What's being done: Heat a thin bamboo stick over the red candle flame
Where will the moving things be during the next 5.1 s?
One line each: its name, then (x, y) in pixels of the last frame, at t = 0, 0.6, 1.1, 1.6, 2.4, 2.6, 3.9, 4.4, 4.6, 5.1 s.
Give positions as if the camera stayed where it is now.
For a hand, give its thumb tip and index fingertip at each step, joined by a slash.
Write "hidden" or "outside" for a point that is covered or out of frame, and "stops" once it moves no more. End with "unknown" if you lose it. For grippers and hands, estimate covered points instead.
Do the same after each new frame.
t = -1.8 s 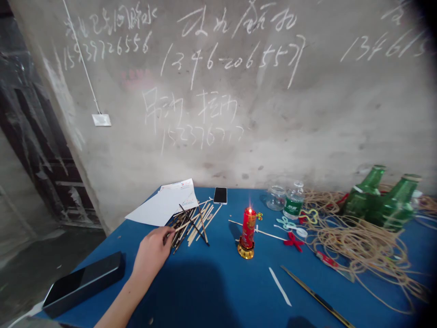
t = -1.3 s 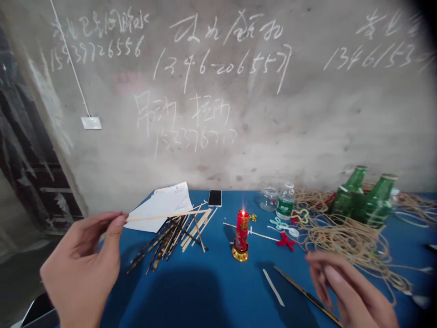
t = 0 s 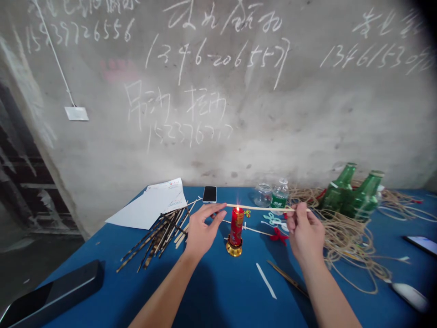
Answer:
thin pale bamboo stick: (259, 209) (267, 210) (267, 210) (254, 208) (247, 208) (247, 209) (244, 209) stops
left hand: (224, 211)/(227, 205) (226, 214)/(234, 207) (226, 214)/(234, 208) (214, 208)/(221, 205) (203, 206)/(211, 204) (202, 205)/(210, 203) (206, 201)/(203, 199) (202, 199)/(199, 199) (199, 200)/(197, 199) (205, 200)/(200, 200)
right hand: (302, 202)/(292, 208) (309, 203)/(299, 210) (309, 203)/(299, 210) (293, 205)/(284, 209) (282, 206)/(272, 209) (281, 206)/(271, 209) (273, 209)/(263, 210) (271, 209)/(263, 208) (270, 210)/(262, 208) (274, 208)/(268, 209)

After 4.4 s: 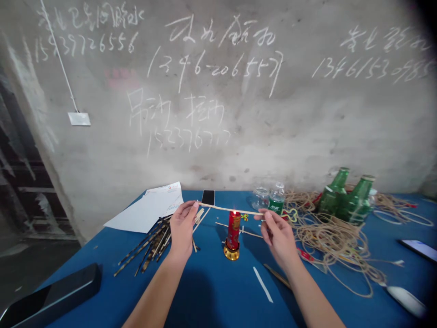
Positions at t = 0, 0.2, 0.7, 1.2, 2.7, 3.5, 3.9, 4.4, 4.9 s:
thin pale bamboo stick: (237, 210) (236, 211) (239, 210) (245, 212) (260, 211) (267, 211) (270, 211) stops
left hand: (199, 203)/(197, 202) (197, 203)/(195, 203) (202, 203)/(198, 203) (206, 206)/(203, 204) (217, 215)/(221, 210) (226, 224)/(229, 213) (228, 227)/(231, 213) (227, 227)/(231, 213) (220, 219)/(224, 210)
right hand: (266, 212)/(259, 211) (266, 213)/(259, 211) (269, 211)/(264, 212) (271, 210)/(268, 212) (283, 209)/(278, 208) (290, 207)/(285, 208) (294, 207)/(287, 209) stops

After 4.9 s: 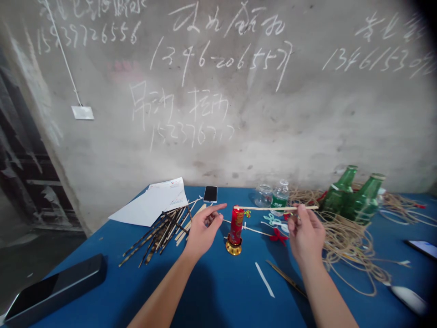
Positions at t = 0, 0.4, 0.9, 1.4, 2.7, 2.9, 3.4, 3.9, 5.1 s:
thin pale bamboo stick: (275, 209) (276, 208) (273, 208) (269, 208) (264, 208) (263, 208) (262, 208) (259, 208) (254, 207)
left hand: (223, 214)/(227, 206) (221, 213)/(225, 207) (224, 214)/(228, 207) (223, 214)/(228, 207) (220, 212)/(224, 206) (220, 212)/(223, 205) (219, 211)/(222, 205) (216, 209)/(220, 205) (209, 207)/(214, 204)
right hand: (300, 204)/(293, 206) (301, 204)/(295, 206) (298, 205)/(291, 206) (293, 205)/(287, 206) (287, 207)/(281, 207) (286, 207)/(280, 207) (285, 208)/(279, 207) (282, 208)/(276, 208) (278, 208)/(271, 208)

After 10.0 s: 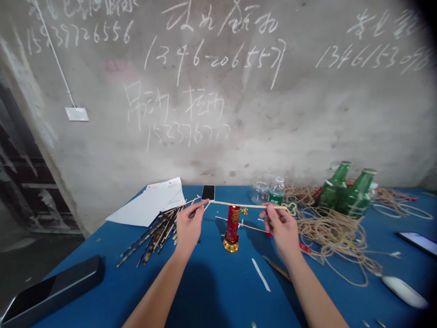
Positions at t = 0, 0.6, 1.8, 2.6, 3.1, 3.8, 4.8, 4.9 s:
thin pale bamboo stick: (248, 206) (250, 206) (253, 206) (257, 206) (259, 206) (259, 206) (264, 206) (265, 205)
left hand: (204, 206)/(209, 201) (205, 208)/(210, 202) (210, 209)/(214, 203) (214, 210)/(216, 202) (216, 212)/(220, 204) (217, 212)/(220, 203) (221, 215)/(224, 205) (221, 215)/(224, 206)
right hand: (268, 205)/(262, 205) (272, 205)/(265, 205) (276, 204)/(268, 205) (280, 204)/(272, 205) (282, 204)/(275, 206) (281, 204)/(275, 207) (287, 202)/(278, 204) (289, 203)/(279, 204)

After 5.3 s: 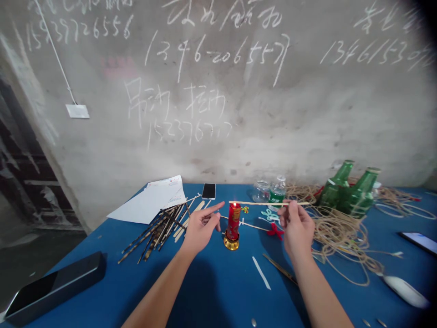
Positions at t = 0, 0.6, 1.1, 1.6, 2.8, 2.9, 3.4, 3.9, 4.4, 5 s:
thin pale bamboo stick: (269, 203) (270, 204) (272, 204) (273, 204) (266, 204) (266, 204) (265, 204) (262, 203) (260, 204) (258, 204)
right hand: (293, 201)/(283, 202) (294, 201)/(284, 203) (295, 200)/(285, 202) (295, 200)/(286, 203) (290, 201)/(281, 202) (290, 201)/(281, 202) (287, 201)/(279, 202) (284, 202)/(276, 202) (282, 201)/(275, 202) (279, 202)/(272, 202)

